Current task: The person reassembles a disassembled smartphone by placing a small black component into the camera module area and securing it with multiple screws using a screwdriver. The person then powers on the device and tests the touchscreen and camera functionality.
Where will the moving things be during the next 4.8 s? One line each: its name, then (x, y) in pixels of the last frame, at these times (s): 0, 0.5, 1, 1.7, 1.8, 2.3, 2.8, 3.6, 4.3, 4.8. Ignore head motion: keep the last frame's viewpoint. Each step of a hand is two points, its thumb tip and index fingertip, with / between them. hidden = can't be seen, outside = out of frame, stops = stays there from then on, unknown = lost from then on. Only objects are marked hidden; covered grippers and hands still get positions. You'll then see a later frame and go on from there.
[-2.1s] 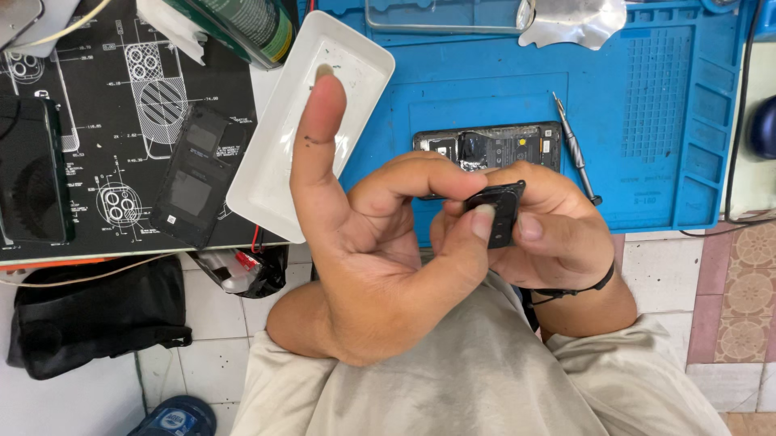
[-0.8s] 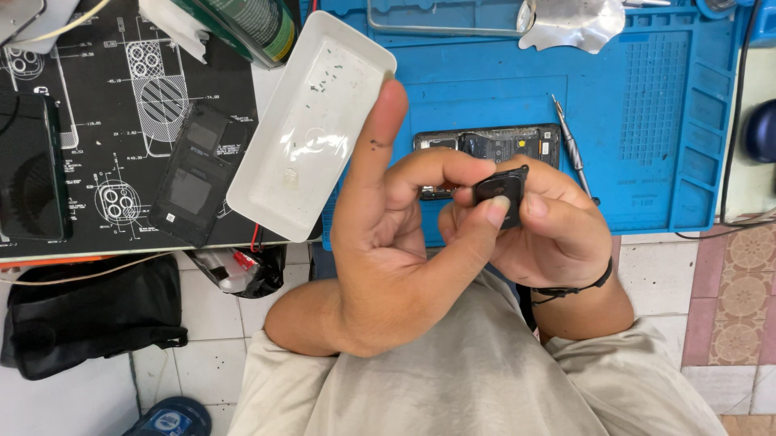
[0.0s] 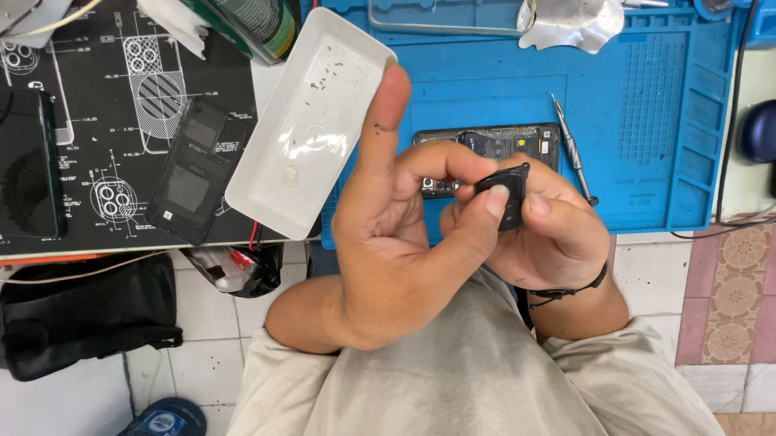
small black camera cover: (507, 194) (530, 196) (609, 205) (514, 183) (503, 178) (446, 183) (437, 187) (437, 185) stops
left hand: (491, 206)/(395, 78) (486, 195)/(423, 79) (598, 227)/(534, 68) (484, 197)/(431, 145) (470, 191)/(419, 149) (408, 198)/(387, 150) (414, 197)/(408, 149) (420, 190)/(415, 150) (418, 185)/(373, 126) (417, 175)/(367, 104)
right hand: (542, 203)/(487, 193) (579, 196)/(498, 193) (649, 231)/(580, 189) (521, 212)/(559, 172) (505, 203)/(541, 171) (464, 177)/(463, 167) (452, 182)/(450, 171) (452, 181)/(449, 173) (449, 181)/(452, 172) (446, 195)/(448, 172)

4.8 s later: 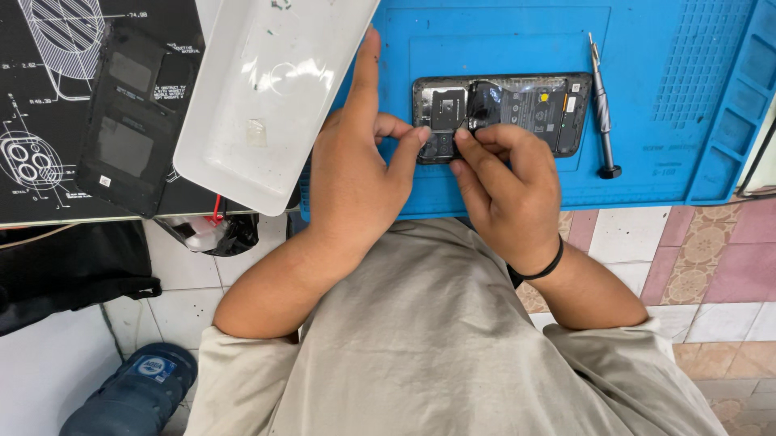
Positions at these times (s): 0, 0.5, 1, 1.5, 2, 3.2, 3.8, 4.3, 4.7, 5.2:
silver precision screwdriver: (603, 107) (603, 107) (603, 107) (603, 107) (603, 107) (604, 106) (339, 59) (260, 73) (279, 46) (538, 108)
tiny screw: hidden hidden hidden hidden hidden hidden hidden (208, 110) (219, 90) (435, 170)
left hand: (421, 135)/(359, 35) (422, 128)/(367, 45) (423, 132)/(381, 47) (424, 151)/(421, 136) (415, 151)/(402, 109) (434, 180)/(395, 102) (425, 186)/(399, 131) (415, 181)/(391, 133) (411, 176)/(391, 140) (396, 221)/(278, 93)
right hand: (454, 161)/(460, 133) (455, 157)/(465, 124) (447, 157)/(462, 131) (451, 171)/(458, 142) (434, 185)/(434, 145) (603, 143)/(625, 124) (378, 59)/(375, 41) (291, 57)/(287, 45) (320, 27)/(315, 5) (606, 88)/(594, 61)

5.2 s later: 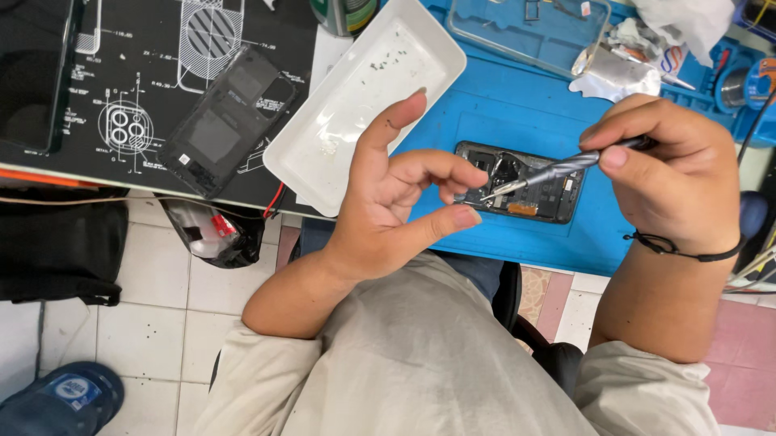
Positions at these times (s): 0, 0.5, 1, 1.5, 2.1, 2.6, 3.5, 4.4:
silver precision screwdriver: (565, 167) (573, 187) (577, 215) (578, 225) (575, 231) (580, 232) (506, 191) (574, 200)
tiny screw: (479, 201) (482, 201) (489, 209) (489, 223) (490, 226) (486, 231) hidden (491, 215)
left hand: (463, 221)/(413, 112) (473, 211)/(433, 108) (478, 217)/(446, 134) (479, 228)/(481, 164) (483, 227)/(488, 182) (493, 247)/(478, 156) (462, 214)/(432, 118) (487, 225)/(443, 114)
right hand: (610, 162)/(604, 144) (598, 185)/(600, 176) (609, 209)/(620, 202) (605, 230)/(619, 208) (604, 228)/(605, 228) (606, 238)/(618, 217) (508, 203)/(504, 194) (609, 201)/(620, 180)

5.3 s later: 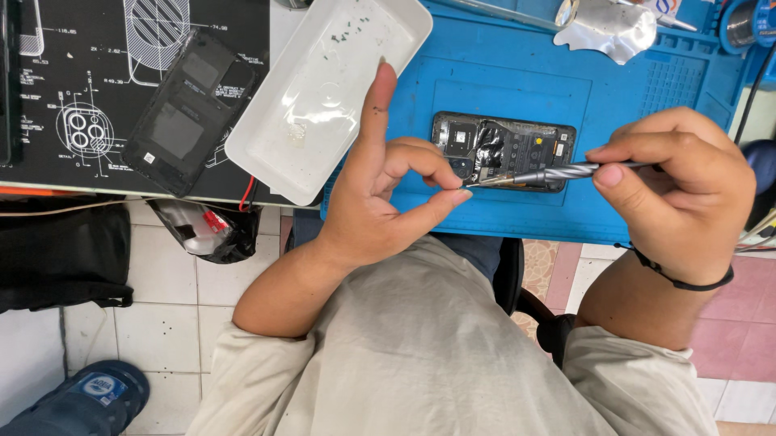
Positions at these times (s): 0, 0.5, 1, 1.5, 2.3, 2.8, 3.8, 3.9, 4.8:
silver precision screwdriver: (559, 174) (558, 180) (569, 172) (526, 143) (518, 140) (517, 140) (516, 140) (516, 140) hidden
left hand: (460, 196)/(377, 78) (464, 195)/(392, 78) (478, 214)/(411, 78) (485, 220)/(474, 85) (484, 218)/(469, 83) (485, 217)/(470, 83) (483, 208)/(463, 86) (483, 208)/(464, 86) (464, 179)/(429, 75)
right hand: (589, 169)/(604, 155) (583, 172)/(595, 164) (585, 176)/(607, 154) (537, 140)/(552, 133) (529, 142)/(543, 135) (529, 140)/(545, 133) (527, 143)/(543, 136) (525, 143)/(542, 136) (493, 163)/(525, 139)

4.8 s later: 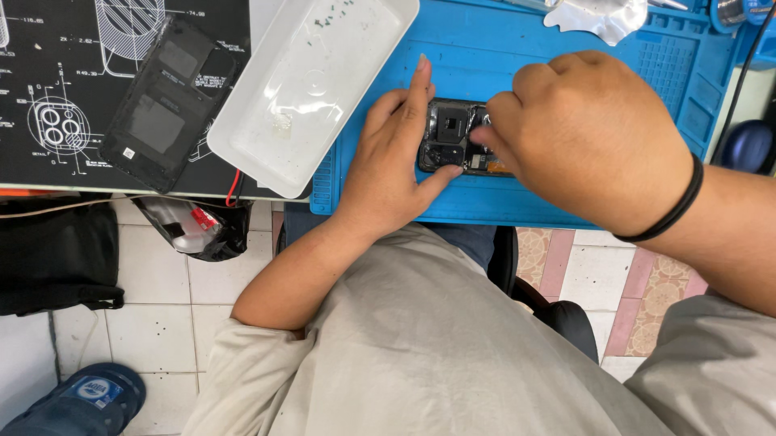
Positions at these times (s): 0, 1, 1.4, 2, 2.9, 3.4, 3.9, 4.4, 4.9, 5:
silver precision screwdriver: hidden hidden (522, 28) (385, 18) (552, 130) (557, 144) (706, 84) (550, 188) hidden hidden
tiny screw: hidden hidden hidden (309, 43) (460, 146) (466, 156) (597, 67) hidden hidden hidden
left hand: (458, 170)/(420, 63) (455, 176)/(428, 68) (457, 174)/(434, 76) (450, 148)/(435, 106) (447, 156)/(414, 80) (475, 192)/(422, 72) (473, 186)/(463, 110) (454, 168)/(452, 94) stops
right hand: (487, 152)/(519, 126) (494, 151)/(526, 136) (519, 59)/(532, 22) (387, 29)/outside (558, 140)/(580, 118) (574, 148)/(599, 132) (724, 102)/(750, 76) (555, 190)/(577, 184) (523, 186)/(546, 187) (522, 184)/(543, 187)

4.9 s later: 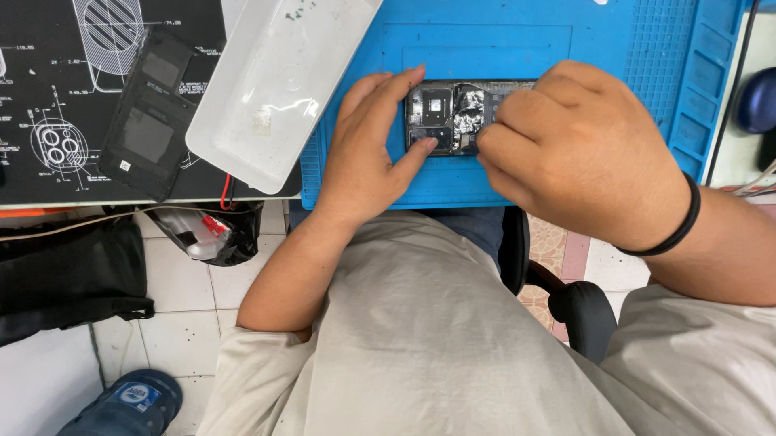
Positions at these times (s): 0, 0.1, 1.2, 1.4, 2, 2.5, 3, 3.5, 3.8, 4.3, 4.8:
silver precision screwdriver: hidden hidden hidden hidden hidden hidden hidden outside outside (511, 2) (515, 70)
tiny screw: hidden hidden hidden hidden hidden hidden hidden hidden outside (419, 16) (423, 89)
left hand: (431, 145)/(419, 71) (432, 145)/(420, 71) (431, 144)/(423, 76) (433, 142)/(425, 76) (432, 145)/(423, 79) (428, 148)/(418, 81) (427, 146)/(415, 78) (425, 146)/(409, 73) (426, 147)/(410, 77) (408, 117)/(388, 71) (419, 107)/(341, 14)
right hand: (492, 153)/(511, 151) (490, 151)/(509, 151) (470, 163)/(491, 139) (477, 166)/(491, 145) (483, 164)/(493, 155) (467, 171)/(483, 153) (485, 166)/(482, 159) outside outside outside (533, 60)/(541, 62)

